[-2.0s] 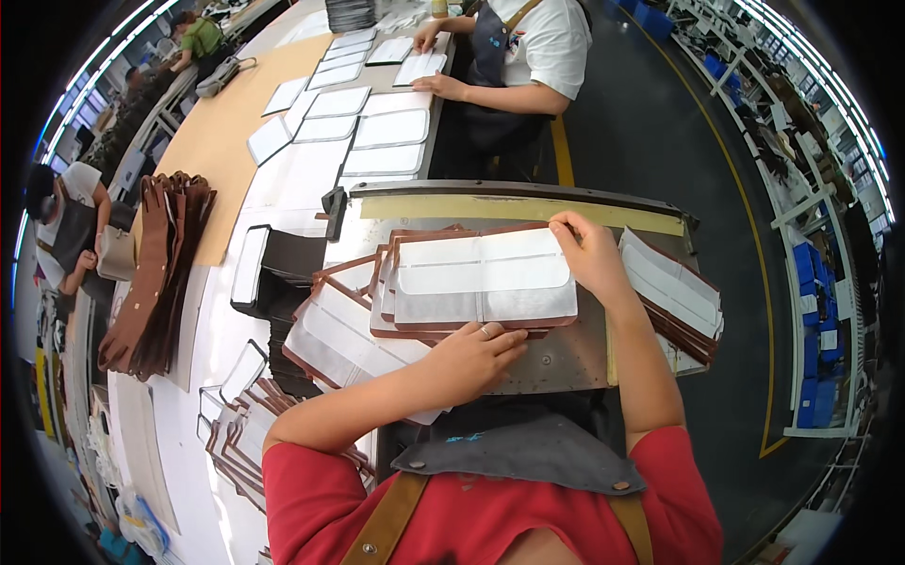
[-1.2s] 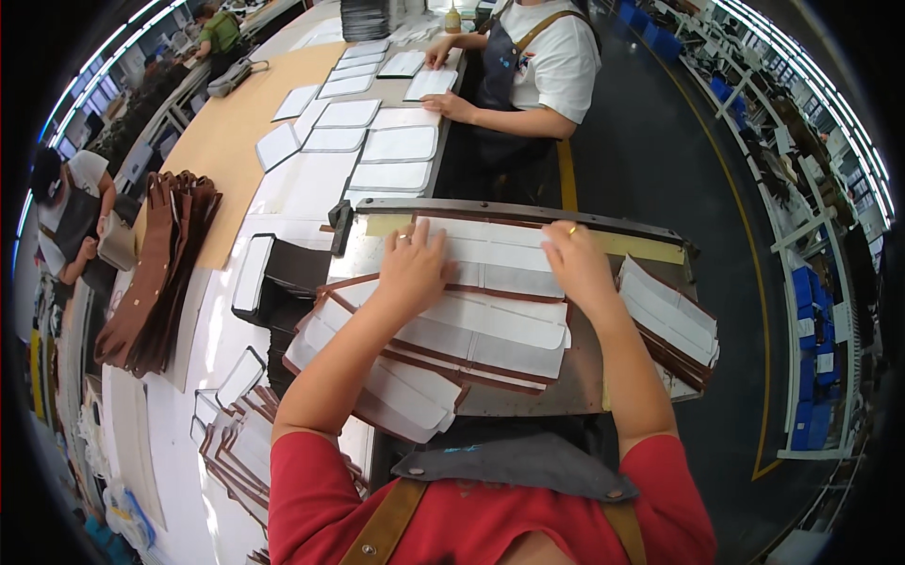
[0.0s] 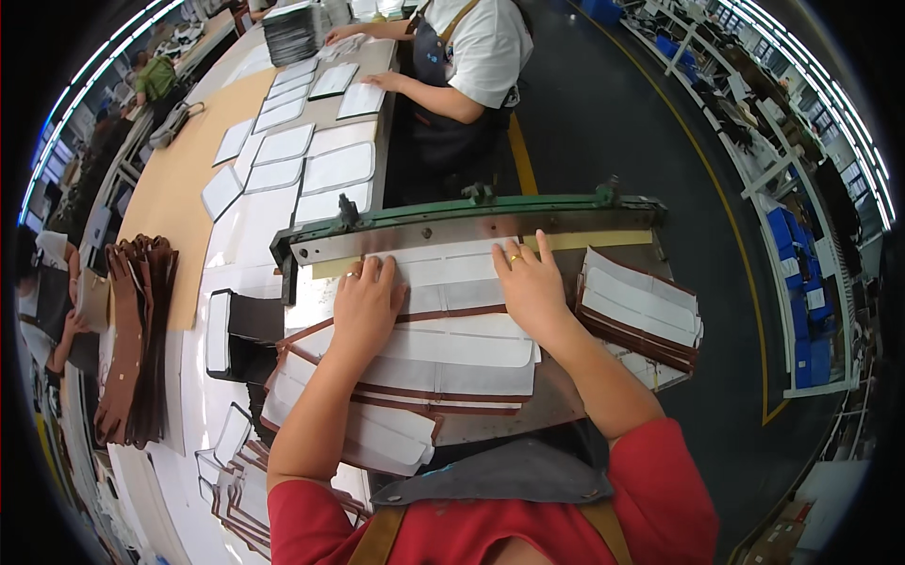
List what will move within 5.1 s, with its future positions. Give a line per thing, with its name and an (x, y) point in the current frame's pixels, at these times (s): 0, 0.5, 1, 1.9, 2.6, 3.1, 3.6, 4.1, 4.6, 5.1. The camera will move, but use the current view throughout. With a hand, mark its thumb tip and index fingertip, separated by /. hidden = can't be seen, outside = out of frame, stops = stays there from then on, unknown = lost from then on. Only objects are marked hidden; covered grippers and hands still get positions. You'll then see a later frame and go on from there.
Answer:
left hand: (400, 285)/(389, 259) (386, 275)/(372, 245) (387, 281)/(388, 260) (378, 254)/(360, 222) (410, 285)/(410, 259) (413, 281)/(413, 251) (408, 282)/(413, 257) (399, 283)/(400, 256) (399, 278)/(391, 250) (367, 265)/(364, 241)
right hand: (512, 276)/(501, 245) (449, 267)/(445, 249) (513, 258)/(504, 252) (459, 233)/(462, 233) (490, 266)/(486, 246) (492, 273)/(487, 245) (491, 274)/(485, 246) (430, 262)/(421, 244) (508, 256)/(499, 250) (534, 270)/(548, 273)

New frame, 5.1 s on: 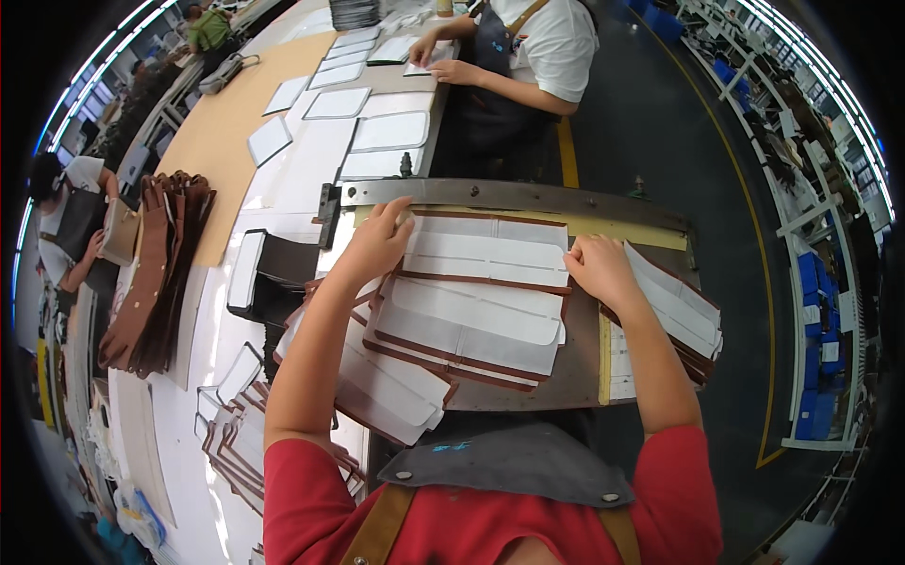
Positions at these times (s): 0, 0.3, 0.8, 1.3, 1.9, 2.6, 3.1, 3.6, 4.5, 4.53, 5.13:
brown leather wallet panel with white lining: (488, 251) (485, 249) (507, 319) (502, 321) (497, 331) (511, 332) (464, 270) (468, 278) (502, 393) (506, 382) (495, 364)
left hand: (408, 223)/(408, 201) (399, 233)/(399, 214) (529, 373)/(554, 349) (537, 387)/(568, 363) (499, 425)/(546, 385) (510, 389)/(544, 359) (379, 275)/(395, 247) (385, 290)/(392, 268) (481, 443)/(516, 398) (527, 444)/(579, 412) (562, 421)/(577, 385)
right hand: (569, 256)/(581, 261) (568, 254)/(577, 257) (587, 380)/(595, 381) (592, 353)/(592, 352) (594, 347)/(596, 339) (600, 338)/(602, 324) (568, 299)/(560, 291) (574, 290)/(566, 286) (619, 302)/(609, 298) (632, 307)/(623, 301) (590, 381)/(588, 371)

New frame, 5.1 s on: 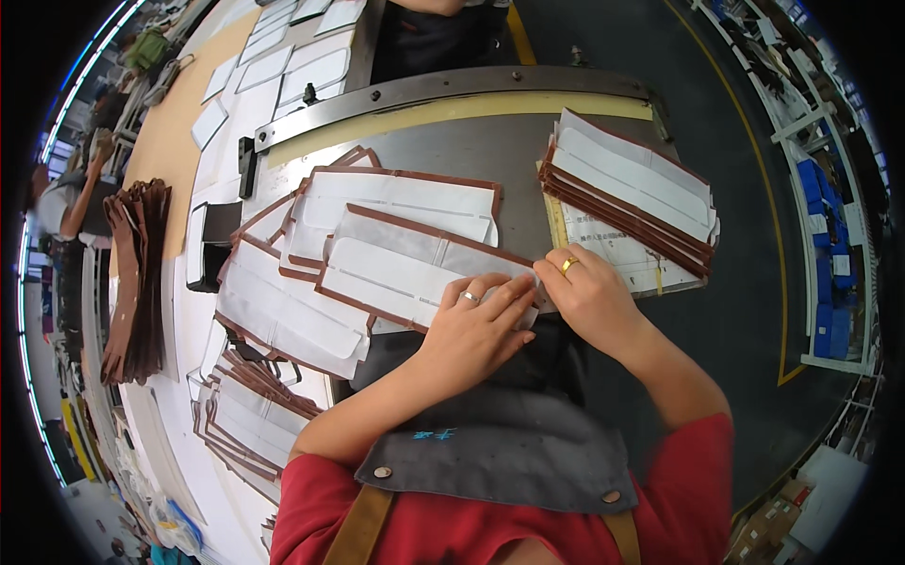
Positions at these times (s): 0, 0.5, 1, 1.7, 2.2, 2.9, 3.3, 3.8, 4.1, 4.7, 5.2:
brown leather wallet panel with white lining: (428, 275) (431, 272) (430, 276) (471, 288) stops
left hand: (525, 336)/(533, 288) (525, 334)/(536, 290) (508, 329)/(519, 287) (521, 315)/(535, 287) (523, 315)/(532, 285) (492, 307)/(510, 273) (463, 286)/(486, 250) (459, 290)/(484, 254) (462, 290)/(485, 252) (470, 290)/(501, 252) (471, 288)/(510, 253)
right hand: (552, 283)/(546, 270) (547, 261)/(546, 254) (534, 267)/(538, 260) (557, 272)/(556, 261) (533, 259)/(535, 249) (519, 256)/(516, 245) (529, 265)/(510, 250) (531, 272)/(505, 250) (534, 265)/(518, 246) (544, 281)/(525, 260) (563, 282)/(542, 265)

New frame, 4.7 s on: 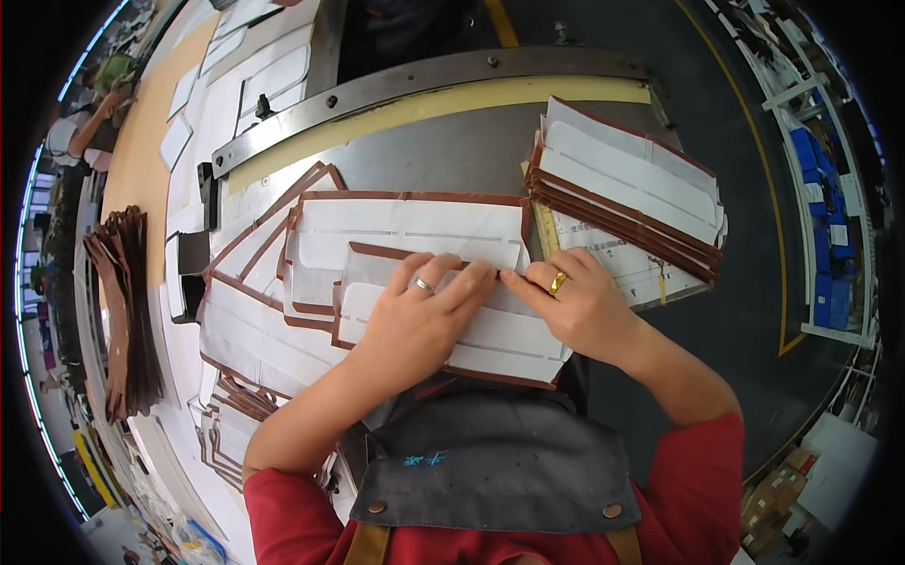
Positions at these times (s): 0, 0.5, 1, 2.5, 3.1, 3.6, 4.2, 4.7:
left hand: (457, 312)/(487, 269) (458, 310)/(498, 269) (479, 316)/(517, 274) (502, 317)/(536, 277) (519, 322)/(552, 285) (519, 322)/(551, 284) (464, 319)/(485, 277) (470, 322)/(487, 290)
right hand: (537, 296)/(515, 275) (558, 295)/(534, 282) (556, 293)/(543, 277) (581, 305)/(568, 287) (592, 306)/(579, 285) (588, 307)/(577, 282) (540, 306)/(518, 272) (618, 298)/(607, 283)

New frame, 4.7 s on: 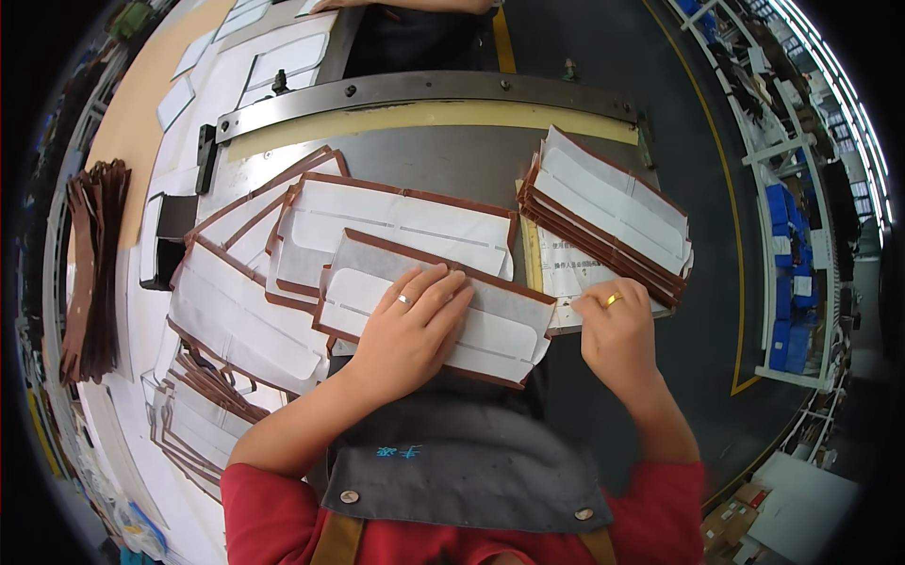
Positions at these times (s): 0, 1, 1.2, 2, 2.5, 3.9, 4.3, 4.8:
brown leather wallet panel with white lining: (436, 307) (612, 206) (613, 200) (609, 198) (623, 199) stops
brown leather wallet panel with white lining: (396, 226) (396, 226) (396, 226) (402, 239) (395, 238) (384, 156) (383, 154) (387, 164)
left hand: (447, 321)/(469, 291) (402, 352)/(423, 332) (389, 347)/(409, 325) (337, 274)/(345, 239) (304, 253)/(309, 228) (329, 160)/(315, 129) (327, 157)/(315, 126) (328, 165)/(316, 136)
right hand: (588, 313)/(579, 298) (647, 173)/(643, 165) (636, 164)/(627, 160) (619, 147)/(612, 137) (407, 192)/(410, 192) (439, 150)/(436, 121) (438, 152)/(434, 119) (440, 159)/(435, 128)

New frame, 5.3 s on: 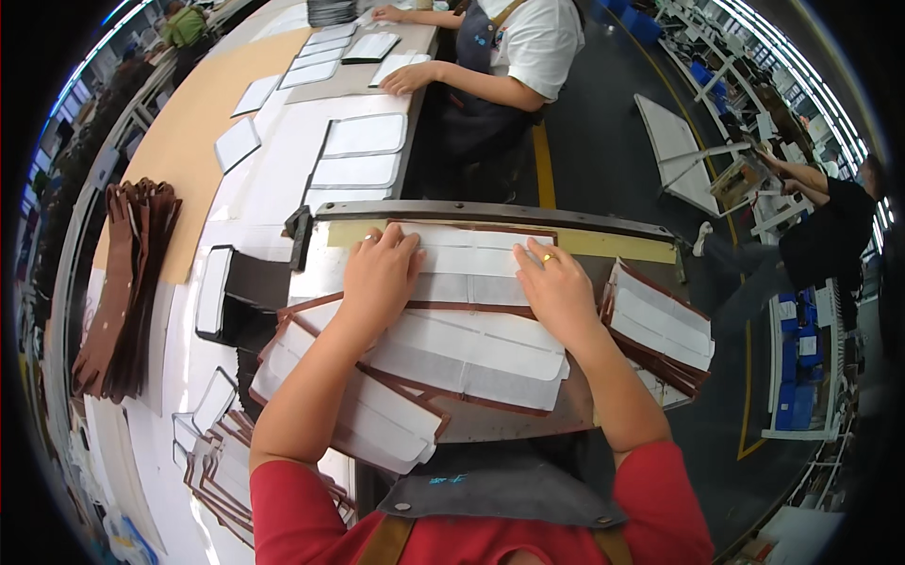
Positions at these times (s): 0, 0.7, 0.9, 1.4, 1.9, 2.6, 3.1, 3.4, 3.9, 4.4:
brown leather wallet panel with white lining: (470, 267) (467, 278) (463, 281) (475, 274) (454, 250) (450, 257) (459, 258) (462, 261) stops
left hand: (418, 260)/(415, 238) (405, 264)/(398, 242) (402, 252)/(391, 222) (402, 233)/(379, 187) (352, 198)/(366, 180) (401, 230)/(354, 164) (425, 275)/(425, 247) (434, 275)/(433, 241) (439, 271)/(437, 236) (438, 275)/(438, 243)
right hand: (523, 274)/(520, 249) (467, 256)/(462, 246) (490, 255)/(493, 238) (504, 240)/(511, 244) (509, 240)/(514, 245) (496, 234)/(498, 240) (456, 313)/(450, 327) (506, 274)/(503, 247) (511, 264)/(505, 237) (511, 268)/(507, 244)

